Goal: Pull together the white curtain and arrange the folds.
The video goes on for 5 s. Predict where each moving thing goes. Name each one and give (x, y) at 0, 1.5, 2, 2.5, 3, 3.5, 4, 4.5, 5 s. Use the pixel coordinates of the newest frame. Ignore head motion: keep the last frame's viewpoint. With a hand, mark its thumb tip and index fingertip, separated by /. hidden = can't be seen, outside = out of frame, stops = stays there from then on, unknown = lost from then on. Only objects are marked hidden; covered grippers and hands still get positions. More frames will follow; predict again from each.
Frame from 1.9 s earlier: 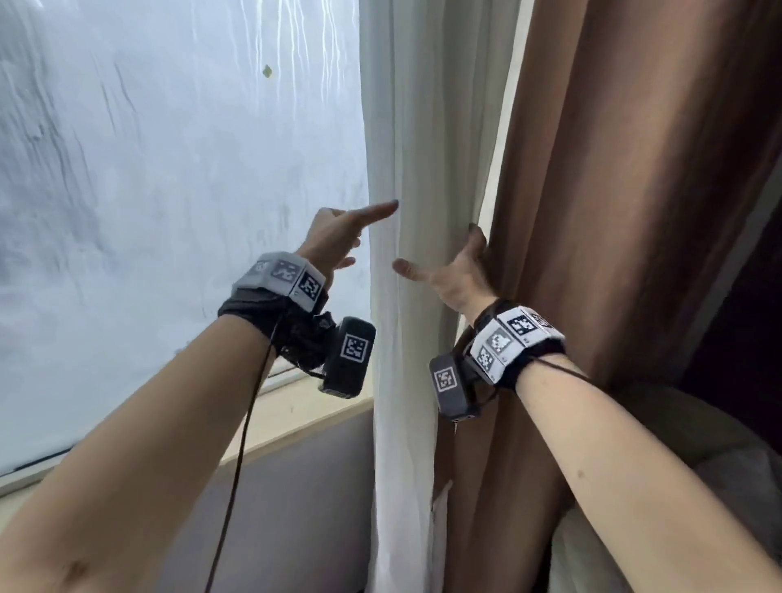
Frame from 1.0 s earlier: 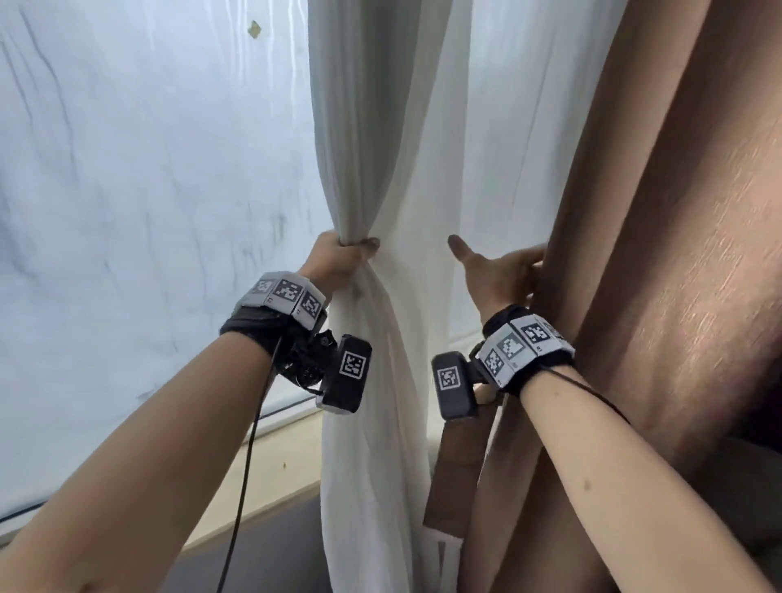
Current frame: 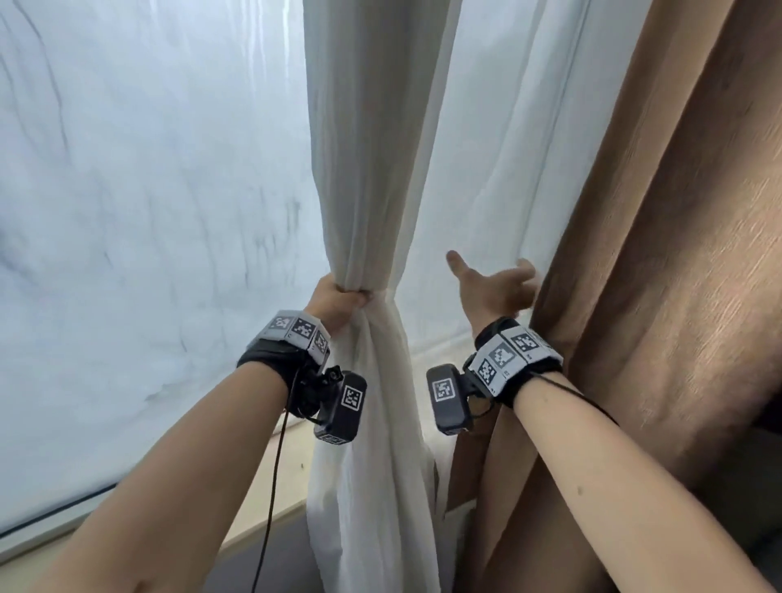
white sheer curtain: (367, 284) (430, 281) (424, 286) (433, 263) (423, 258) (446, 270) (465, 301) (607, 353) (698, 374)
brown curtain: (641, 293) (641, 293) (641, 293) (641, 293) (641, 293) (641, 293) (707, 316) (736, 317) (759, 317)
left hand: (373, 294)/(370, 283) (435, 312)/(442, 298) (440, 320)/(429, 317) (439, 320)/(435, 279) (444, 271)/(437, 264) (466, 284)/(460, 279) (488, 332)/(485, 324) (609, 393)/(601, 373) (683, 401)/(666, 376)
right hand: (450, 253)/(513, 262) (394, 292)/(401, 291) (440, 254)/(529, 248) (397, 276)/(400, 271) (395, 321)/(399, 304) (559, 234)/(602, 220) (671, 293)/(678, 290) (674, 331)/(723, 289) (746, 354)/(719, 329)

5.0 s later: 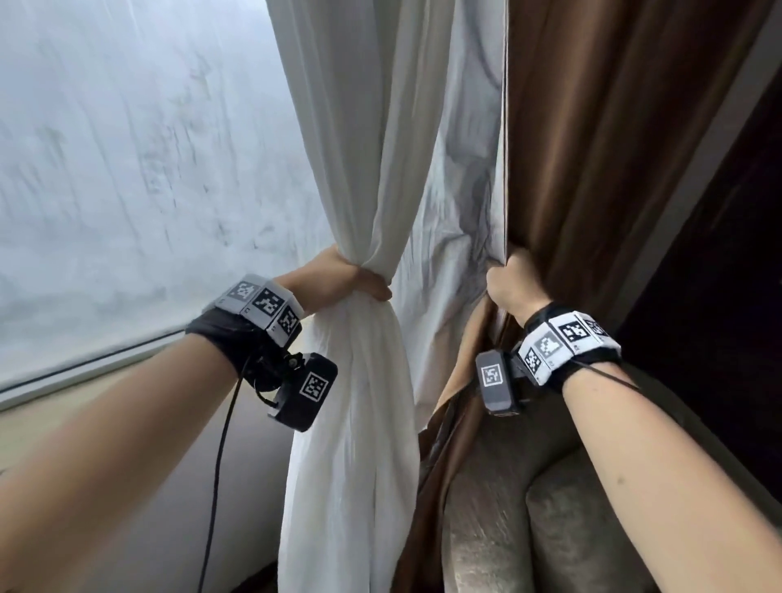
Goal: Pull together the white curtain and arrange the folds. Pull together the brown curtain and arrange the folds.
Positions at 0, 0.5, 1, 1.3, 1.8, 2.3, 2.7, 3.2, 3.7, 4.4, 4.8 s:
white sheer curtain: (364, 267) (303, 240) (359, 230) (285, 225) (362, 220) (356, 213) (340, 213) (303, 206) (291, 199) (234, 210) (267, 210)
brown curtain: (562, 245) (576, 231) (478, 211) (515, 221) (426, 222) (434, 216) (439, 207) (422, 199) (444, 195) (403, 203) (413, 201)
left hand: (388, 300)/(382, 281) (311, 255)/(303, 245) (364, 250)/(360, 242) (298, 242)/(291, 236) (403, 224)/(399, 217) (380, 233)/(378, 218) (366, 243)/(368, 228) (345, 216)/(325, 205) (320, 221)/(318, 216) (273, 235)/(266, 202) (311, 237)/(309, 205)
right hand: (493, 266)/(482, 248) (510, 266)/(506, 253) (414, 260)/(410, 256) (465, 260)/(465, 248) (383, 252)/(394, 250) (462, 230)/(539, 217) (430, 235)/(450, 231) (326, 258)/(317, 241) (406, 205)/(479, 177) (401, 224)/(412, 206) (342, 238)/(347, 234)

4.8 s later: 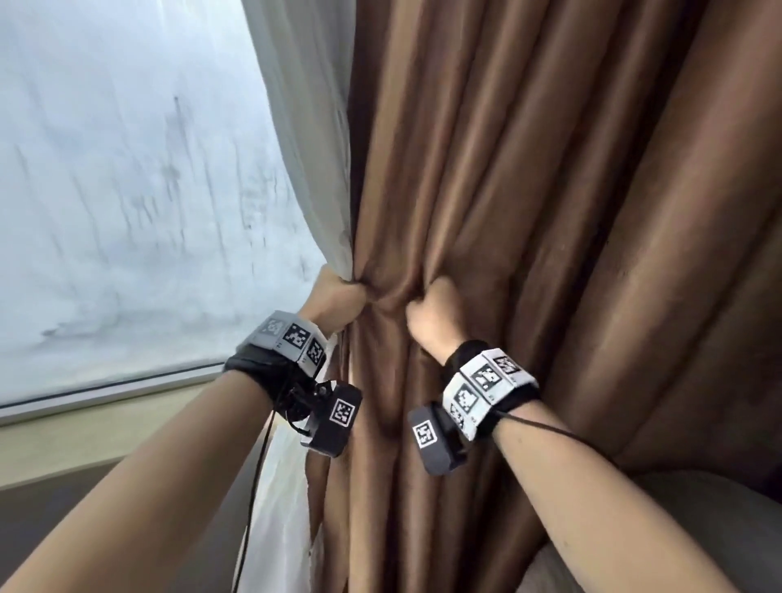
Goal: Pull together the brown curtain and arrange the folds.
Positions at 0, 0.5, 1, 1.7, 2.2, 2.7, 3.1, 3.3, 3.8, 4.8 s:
white sheer curtain: (337, 262) (337, 254) (322, 253) (305, 252) (298, 252) (347, 267) (340, 252) (328, 247) (321, 245) (364, 268)
brown curtain: (501, 281) (508, 281) (500, 276) (488, 276) (482, 274) (495, 286) (504, 282) (500, 278) (500, 277) (501, 292)
left hand: (378, 296)/(383, 260) (373, 271)/(361, 259) (367, 273)/(357, 248) (342, 268)/(331, 255) (340, 270)/(323, 247) (413, 280)/(395, 253) (375, 267)/(364, 250) (363, 259)/(348, 245) (373, 260)/(351, 232) (436, 303)/(410, 255)
right hand: (414, 298)/(421, 293) (378, 337)/(365, 308) (449, 283)/(458, 288) (437, 292)/(450, 275) (452, 287)/(479, 293) (394, 308)/(397, 305) (392, 304)/(384, 284) (480, 255)/(500, 218) (471, 269)/(547, 253) (378, 316)/(377, 309)

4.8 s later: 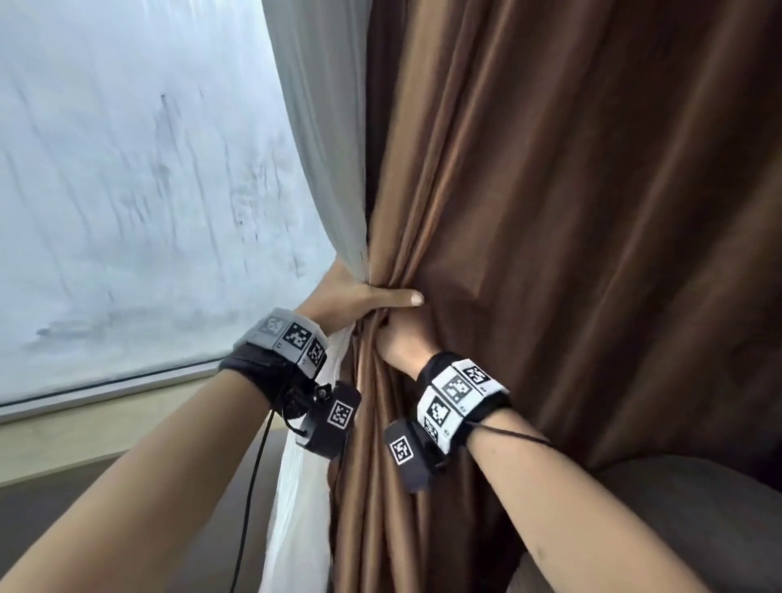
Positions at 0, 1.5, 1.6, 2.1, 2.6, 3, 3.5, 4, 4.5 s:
white sheer curtain: (352, 259) (329, 242) (330, 240) (326, 241) (321, 244) (316, 248) (330, 244) (329, 248) (356, 245)
brown curtain: (489, 281) (484, 270) (483, 264) (487, 271) (468, 277) (453, 278) (454, 272) (447, 274) (465, 278)
left hand: (424, 293)/(399, 247) (376, 256)/(357, 244) (371, 255)/(352, 242) (374, 253)/(340, 237) (377, 277)/(370, 243) (381, 280)/(370, 260) (388, 278)/(383, 256) (388, 279)/(383, 255) (430, 283)/(404, 243)
right hand: (368, 307)/(368, 301) (393, 306)/(392, 274) (429, 284)/(448, 259) (480, 279)/(545, 288) (449, 296)/(468, 290) (466, 281)/(466, 284) (415, 291)/(416, 278) (403, 285)/(416, 287) (355, 320)/(361, 307)

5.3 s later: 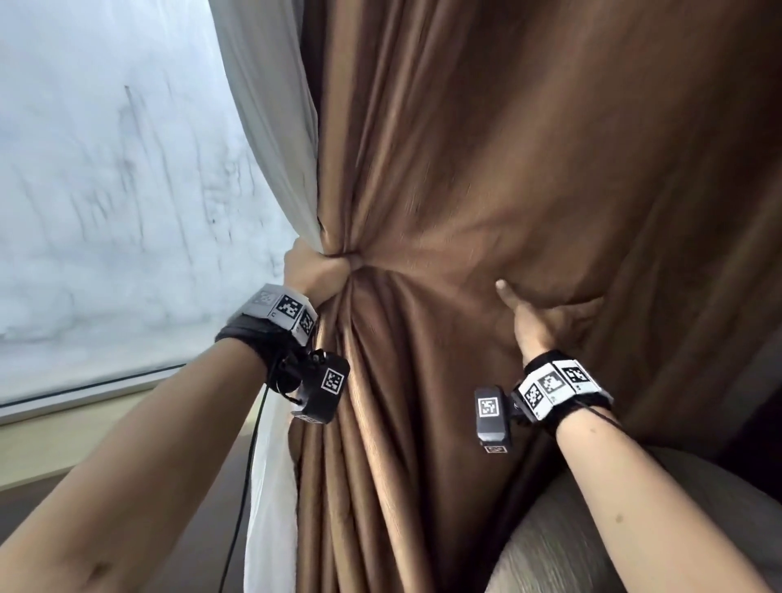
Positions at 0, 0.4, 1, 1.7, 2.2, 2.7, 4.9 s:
white sheer curtain: (307, 232) (308, 233) (309, 237) (315, 239) (316, 246) (288, 234) (338, 243)
brown curtain: (458, 269) (456, 267) (439, 273) (449, 271) (432, 275) (427, 269) (430, 260)
left hand: (360, 255)/(331, 231) (368, 258)/(338, 234) (373, 270)/(350, 236) (378, 268)/(357, 244) (396, 284)/(379, 247) (343, 259)/(315, 233) (396, 289)/(375, 252)
right hand: (503, 280)/(603, 303) (508, 293)/(523, 302) (451, 301)/(448, 286) (428, 296)/(433, 296) (353, 311)/(350, 286) (443, 311)/(456, 294) (315, 261)/(356, 244)

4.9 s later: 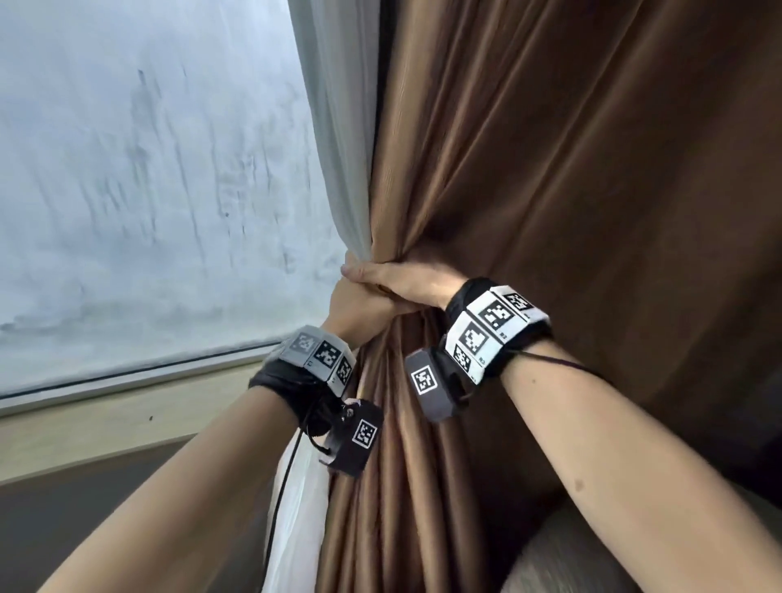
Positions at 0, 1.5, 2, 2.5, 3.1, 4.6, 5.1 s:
white sheer curtain: (356, 242) (329, 216) (332, 213) (345, 228) (342, 220) (348, 228) (363, 230)
left hand: (415, 293)/(393, 252) (380, 266)/(361, 253) (391, 267)/(369, 251) (420, 264)/(399, 247) (416, 255)/(390, 243) (410, 271)/(393, 258) (416, 272)/(394, 263)
right hand: (332, 262)/(374, 243) (560, 254)/(580, 281) (462, 257)/(475, 266) (419, 275)/(412, 276) (408, 330)/(411, 273) (419, 329)/(398, 279) (456, 320)/(430, 292)

